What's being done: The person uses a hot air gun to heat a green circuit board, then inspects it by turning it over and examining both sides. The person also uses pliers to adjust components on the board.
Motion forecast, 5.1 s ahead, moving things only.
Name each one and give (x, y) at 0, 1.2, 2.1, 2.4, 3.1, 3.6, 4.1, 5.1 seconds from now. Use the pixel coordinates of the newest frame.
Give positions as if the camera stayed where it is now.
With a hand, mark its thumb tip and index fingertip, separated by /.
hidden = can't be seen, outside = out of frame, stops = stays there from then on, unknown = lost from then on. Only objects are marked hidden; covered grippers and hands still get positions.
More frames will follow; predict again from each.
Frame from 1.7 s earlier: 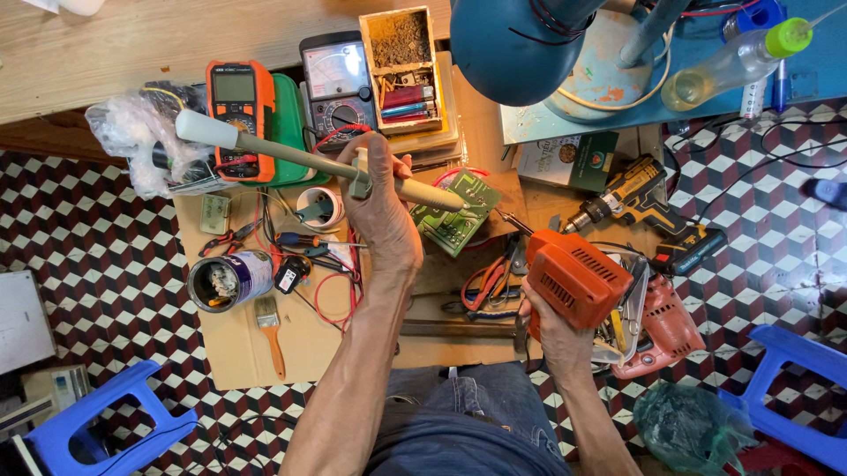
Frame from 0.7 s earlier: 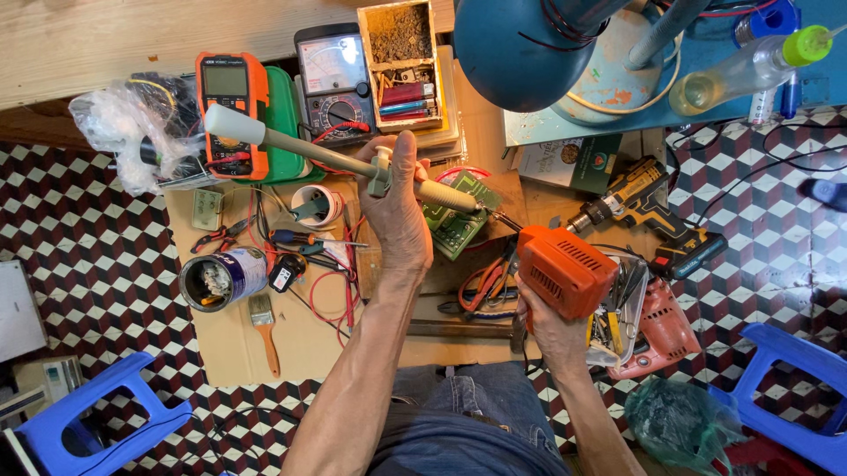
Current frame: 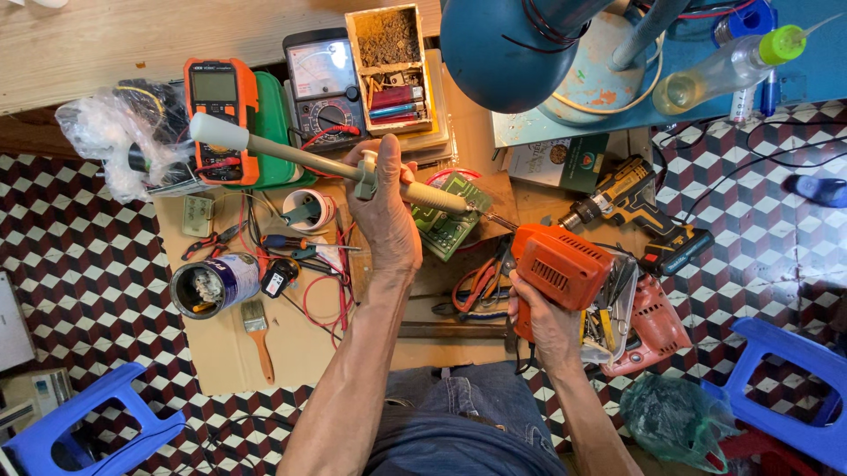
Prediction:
long beige and grey desoldering pump: (344, 169) (342, 169) (345, 164) (348, 164) (367, 155) (272, 215) (374, 233) (384, 257)
orange soldering gun: (556, 268) (556, 269) (549, 272) (550, 271) (553, 274) (659, 363) (635, 357) (603, 306)
green circuit board: (449, 214) (449, 214) (449, 214) (449, 214) (449, 214) (449, 214) (449, 214) (465, 206)
left hand: (388, 148)/(382, 152) (384, 146)/(383, 152) (390, 142)/(388, 148) (397, 145)/(390, 150) (417, 143)/(405, 149) (308, 193)/(291, 187) (379, 235)/(337, 213) (481, 231)/(449, 179)
right hand: (517, 280)/(517, 275) (517, 281)/(516, 277) (518, 289)/(527, 264) (519, 295)/(522, 272) (513, 282)/(516, 273) (619, 344)/(605, 340) (602, 329)/(576, 330) (576, 298)/(556, 313)

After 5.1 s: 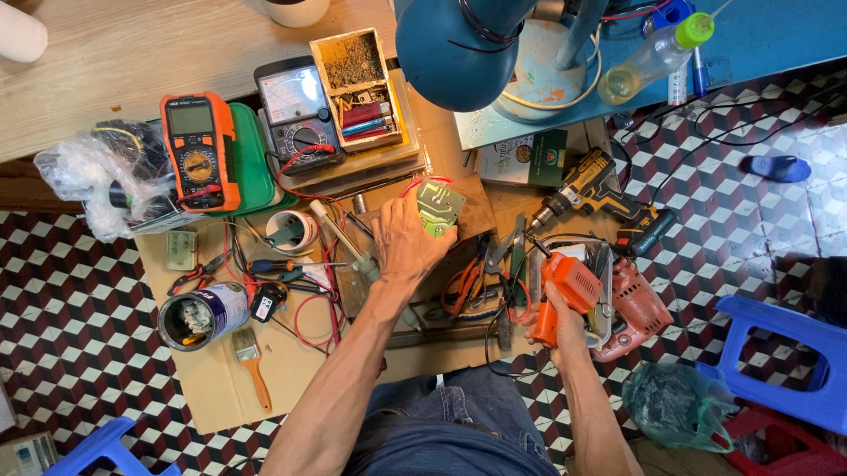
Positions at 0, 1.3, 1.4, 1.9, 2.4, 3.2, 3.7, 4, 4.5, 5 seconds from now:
green circuit board: (434, 209) (418, 208) (415, 213) (452, 188) (453, 183) (450, 174) (455, 155) (460, 151) (466, 152) (468, 157)
left hand: (452, 231)/(417, 186) (442, 228)/(397, 184) (445, 231)/(401, 190) (474, 202)/(452, 167) (474, 194)/(461, 168) (471, 192)/(460, 160) (481, 161)/(456, 121) (479, 150)/(470, 128) (487, 152)/(475, 129) (503, 162)/(471, 133)
right hand: (551, 287)/(535, 306) (469, 214)/(460, 208) (470, 207)/(457, 201) (498, 188)/(472, 184) (502, 183)/(472, 180) (497, 176)/(477, 171) (503, 153)/(480, 145) (504, 145)/(485, 141) (512, 146)/(487, 146) (515, 161)/(490, 162)

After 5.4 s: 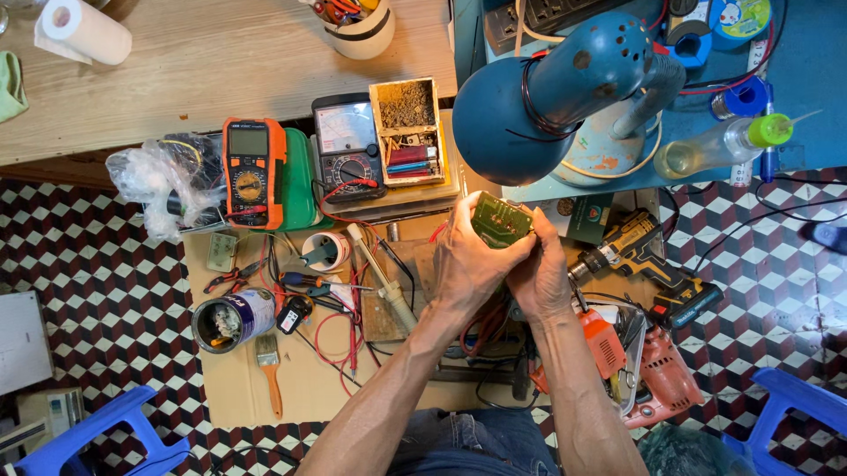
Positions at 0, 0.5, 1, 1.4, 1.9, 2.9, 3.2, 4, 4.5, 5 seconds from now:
green circuit board: (500, 222) (500, 226) (499, 230) (498, 232) (496, 237) (478, 244) (470, 247) (471, 246) (447, 260) (447, 260)
left hand: (532, 238)/(482, 195) (528, 244)/(485, 200) (528, 246)/(482, 207) (527, 250)/(477, 211) (523, 254)/(479, 215) (497, 259)/(464, 219) (489, 263)/(454, 219) (483, 265)/(470, 214) (452, 257)/(420, 209) (394, 327)/(385, 301)
right hand: (542, 211)/(508, 202) (540, 215)/(515, 207) (540, 219)/(514, 211) (540, 222)/(513, 216) (535, 225)/(507, 222) (502, 240)/(481, 229) (498, 248)/(476, 248) (467, 348)/(474, 340) (497, 311)/(506, 307) (508, 307)/(521, 303)

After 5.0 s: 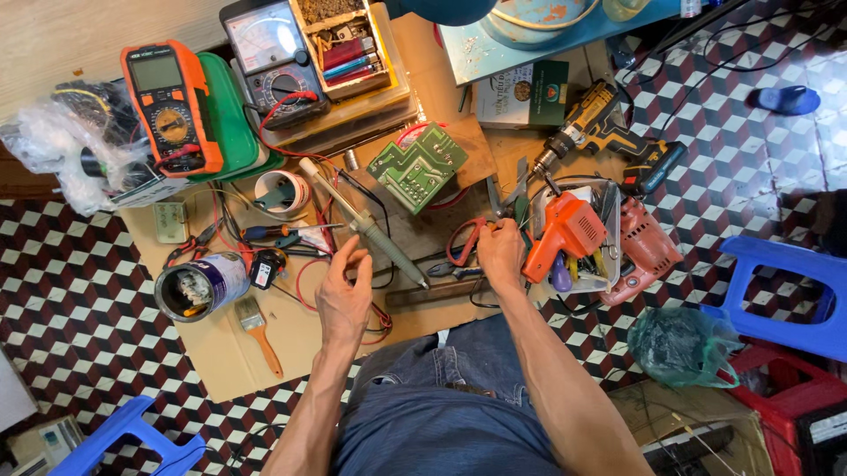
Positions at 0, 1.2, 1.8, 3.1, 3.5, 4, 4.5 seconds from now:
red and black needle-nose pliers: (195, 246) (195, 246) (195, 246) (195, 246) (195, 246) (227, 225) (214, 227)
left hand: (368, 260)/(353, 237) (355, 305)/(331, 288) (448, 296)/(442, 286) (236, 297)/(184, 314) (242, 230)/(235, 224) (234, 215)/(230, 195) (234, 234)/(222, 215)
right hand: (486, 229)/(498, 223) (582, 276)/(590, 261) (581, 261)/(581, 248) (507, 277)/(519, 293) (504, 308)/(513, 312) (482, 320)/(488, 321) (471, 325)/(480, 321)

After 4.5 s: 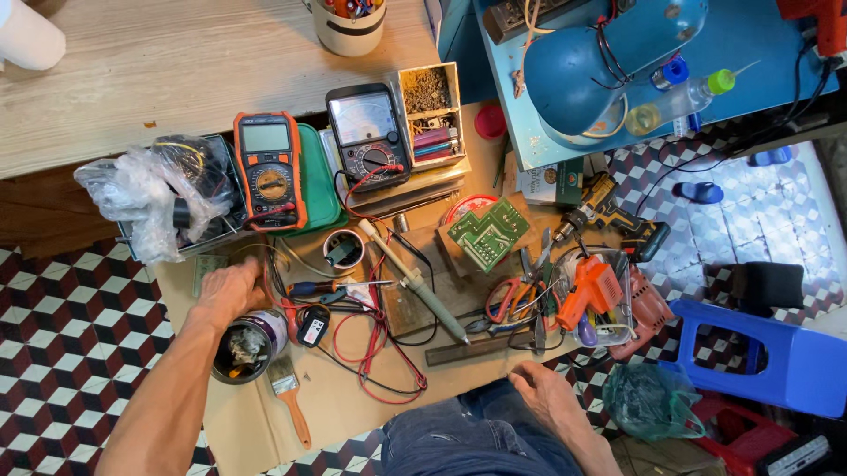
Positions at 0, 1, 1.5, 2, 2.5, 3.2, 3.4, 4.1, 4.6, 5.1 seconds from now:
green circuit board: (488, 233) (488, 233) (488, 243) (481, 248) stops
red and black needle-nose pliers: (259, 284) (536, 328) (534, 284) (527, 278) (526, 275) (529, 277) (530, 273) (525, 278) (544, 254) (525, 260)
left hand: (267, 292)/(254, 272) (500, 314)/(502, 299) (495, 280)/(473, 221) (482, 277)/(465, 227) (482, 278)/(465, 228) (482, 282)/(462, 233) (482, 281)/(461, 231) (481, 282)/(461, 232) (488, 274)/(460, 223) (482, 269)/(463, 227)
right hand: (513, 377)/(517, 373) (488, 359)/(479, 354) (517, 308)/(514, 334) (511, 298)/(503, 319) (514, 296)/(510, 318) (517, 296)/(522, 318) (520, 292)/(523, 313) (519, 292)/(522, 315) (532, 272)/(517, 282) (512, 278)/(502, 283)

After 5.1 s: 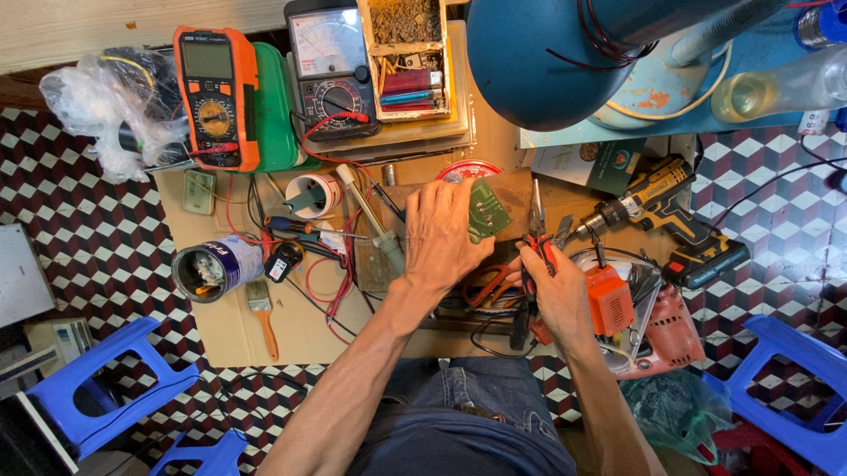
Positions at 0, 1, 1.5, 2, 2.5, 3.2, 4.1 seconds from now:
orange soldering gun: (606, 301) (606, 301) (612, 287) (691, 347) (606, 281) (604, 281) (595, 281)
green circuit board: (479, 212) (491, 209) (487, 200) stops
red and black needle-nose pliers: (537, 243) (520, 248) (525, 239) stops
left hand: (486, 235)/(469, 177) (500, 237)/(487, 168) (500, 227)/(483, 163) stops
right hand: (528, 251)/(517, 251) (520, 261)/(528, 248) (589, 295)/(583, 287) (612, 354)/(620, 333) (556, 293)/(557, 278) (554, 294)/(554, 282) (544, 291)/(547, 281)

